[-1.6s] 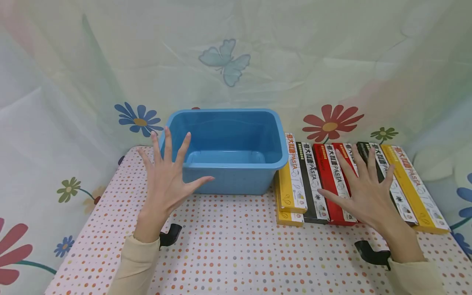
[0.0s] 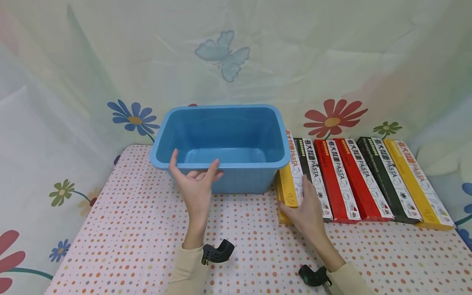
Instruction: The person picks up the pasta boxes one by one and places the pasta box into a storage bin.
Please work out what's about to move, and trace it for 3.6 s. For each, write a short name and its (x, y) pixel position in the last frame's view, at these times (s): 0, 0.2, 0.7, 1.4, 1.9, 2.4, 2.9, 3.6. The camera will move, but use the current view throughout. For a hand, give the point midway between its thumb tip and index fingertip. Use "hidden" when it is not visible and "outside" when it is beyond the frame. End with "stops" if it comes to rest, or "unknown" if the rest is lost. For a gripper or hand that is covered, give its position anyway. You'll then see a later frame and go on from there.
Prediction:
yellow pasta box: (293, 170) (294, 170) (310, 176) (293, 130) (237, 142) (224, 151) (221, 156) (223, 156)
right hand: (304, 188) (307, 188) (330, 197) (328, 158) (274, 145) (256, 150) (251, 155) (252, 157)

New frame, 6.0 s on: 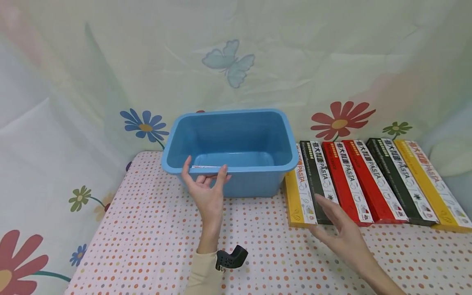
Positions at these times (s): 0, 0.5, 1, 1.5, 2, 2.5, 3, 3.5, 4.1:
yellow pasta box: (299, 185) (299, 185) (298, 186) (297, 185) (296, 186) (296, 185) (316, 166) (296, 123) (234, 110)
right hand: (321, 210) (312, 217) (309, 208) (312, 208) (308, 207) (313, 205) (337, 191) (331, 150) (273, 120)

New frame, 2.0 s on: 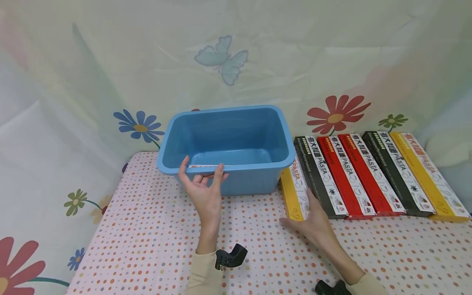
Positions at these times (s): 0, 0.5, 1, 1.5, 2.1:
yellow pasta box: (294, 183) (294, 182) (313, 162) (292, 119) (229, 108)
right hand: (306, 203) (311, 201) (334, 186) (327, 145) (269, 116)

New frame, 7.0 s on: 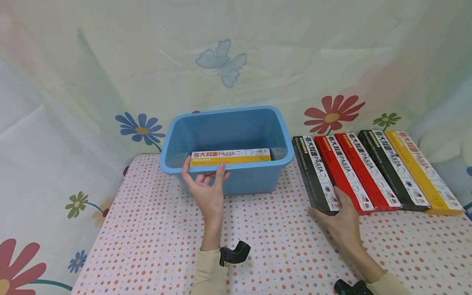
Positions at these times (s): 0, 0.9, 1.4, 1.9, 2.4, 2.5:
black pasta box: (316, 175) (314, 173) (314, 174) (336, 145) (282, 117) hidden
right hand: (334, 198) (334, 195) (335, 194) (365, 170) (327, 132) unknown

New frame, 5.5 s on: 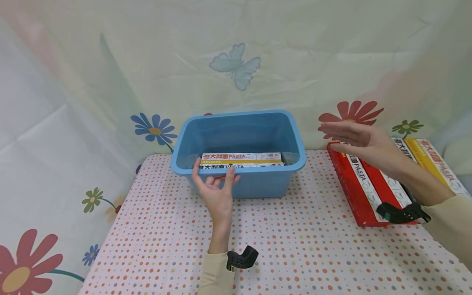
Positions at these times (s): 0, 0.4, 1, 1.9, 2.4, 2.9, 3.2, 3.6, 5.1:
red pasta box: (358, 185) (358, 185) (358, 185) (355, 181) (354, 181) (349, 182) (349, 182) (349, 182) (282, 126)
right hand: (338, 136) (379, 163) (386, 190) (378, 193) (383, 192) (376, 201) (372, 201) (370, 203) (322, 138)

